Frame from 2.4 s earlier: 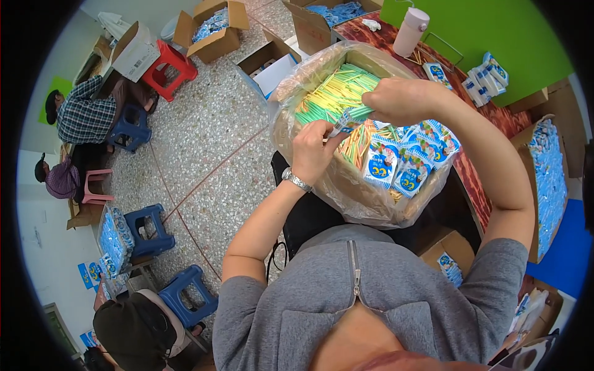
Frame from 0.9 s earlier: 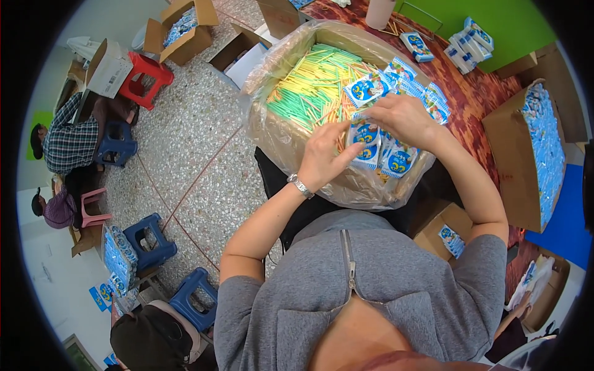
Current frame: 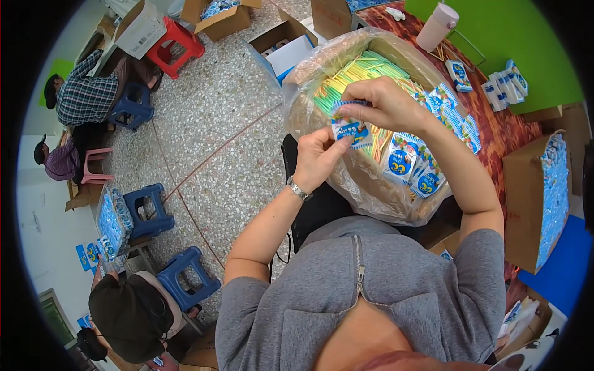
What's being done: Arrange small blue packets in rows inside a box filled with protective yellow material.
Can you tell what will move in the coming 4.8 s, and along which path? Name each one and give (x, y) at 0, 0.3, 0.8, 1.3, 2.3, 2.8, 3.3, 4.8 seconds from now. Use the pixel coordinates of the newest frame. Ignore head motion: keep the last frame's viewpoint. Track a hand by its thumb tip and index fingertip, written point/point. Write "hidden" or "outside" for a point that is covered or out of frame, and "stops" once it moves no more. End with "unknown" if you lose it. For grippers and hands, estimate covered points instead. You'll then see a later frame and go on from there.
blue and white candy packet: (352, 132) (372, 152) (373, 148) (351, 117) (399, 143) (410, 160) (405, 163) (405, 163)
blue and white candy packet: hidden hidden hidden hidden hidden hidden (410, 152) (370, 145)
bunch of green candy straws: hidden hidden (319, 99) (368, 78) hidden hidden hidden hidden
left hand: (349, 137)/(346, 137) (354, 157)/(347, 155) (356, 157)/(349, 155) (348, 133)/(339, 135) (385, 154)/(376, 141) (392, 190)/(389, 180) (394, 170)/(391, 155) (364, 164)/(353, 163)
right hand: (346, 111)/(345, 107) (342, 95)/(341, 95) (325, 110)/(328, 100) (368, 87)/(374, 96) (410, 147)/(398, 122) (423, 161)/(431, 146) (417, 140)/(415, 131) (332, 110)/(326, 104)

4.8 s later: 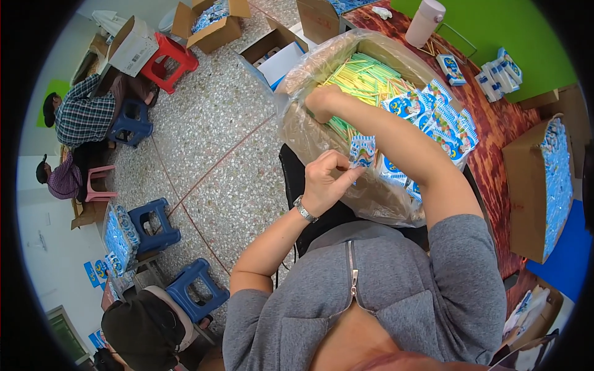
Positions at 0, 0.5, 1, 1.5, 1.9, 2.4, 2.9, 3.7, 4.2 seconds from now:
blue and white candy packet: (363, 150) (364, 145) (345, 128) (344, 98) (359, 114) (365, 118) (396, 147) (397, 163) (397, 163)
bunch of green candy straws: hidden (313, 111) (330, 86) (366, 128) (389, 100) (382, 108) hidden hidden hidden
left hand: (359, 169)/(347, 169) (359, 165)/(349, 165) (348, 149)/(340, 147) (346, 105)/(349, 102) (355, 132)/(341, 131) (357, 136)/(347, 131) (386, 162)/(379, 148) (388, 187)/(388, 178) (375, 155)/(365, 157)
right hand: (325, 117)/(319, 111) (324, 119)/(322, 111) (330, 99)/(335, 105) (363, 124)/(363, 132) (396, 111)/(400, 99) (395, 119)/(400, 102) (416, 153)/(412, 132) (397, 139)/(403, 130) (382, 134)/(381, 129)

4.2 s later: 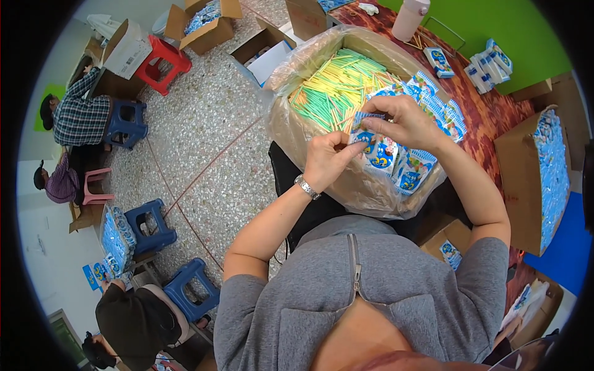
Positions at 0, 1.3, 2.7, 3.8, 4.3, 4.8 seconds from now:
blue and white candy packet: (367, 133) (292, 78) (343, 103) (386, 144) (391, 141) (391, 141)
blue and white candy packet: hidden hidden hidden (421, 155) (425, 158) (418, 171)
bunch of green candy straws: hidden (332, 81) (352, 91) hidden hidden hidden
left hand: (360, 146)/(351, 149) (306, 86)/(308, 81) (343, 118)/(329, 116) (405, 185)/(403, 162) (409, 181)/(408, 148) (405, 178)/(409, 138)
right hand: (364, 124)/(364, 120) (327, 82)/(328, 91) (373, 103)/(374, 86) (419, 134)/(417, 123) (436, 156)/(435, 147) (415, 187)/(426, 144)

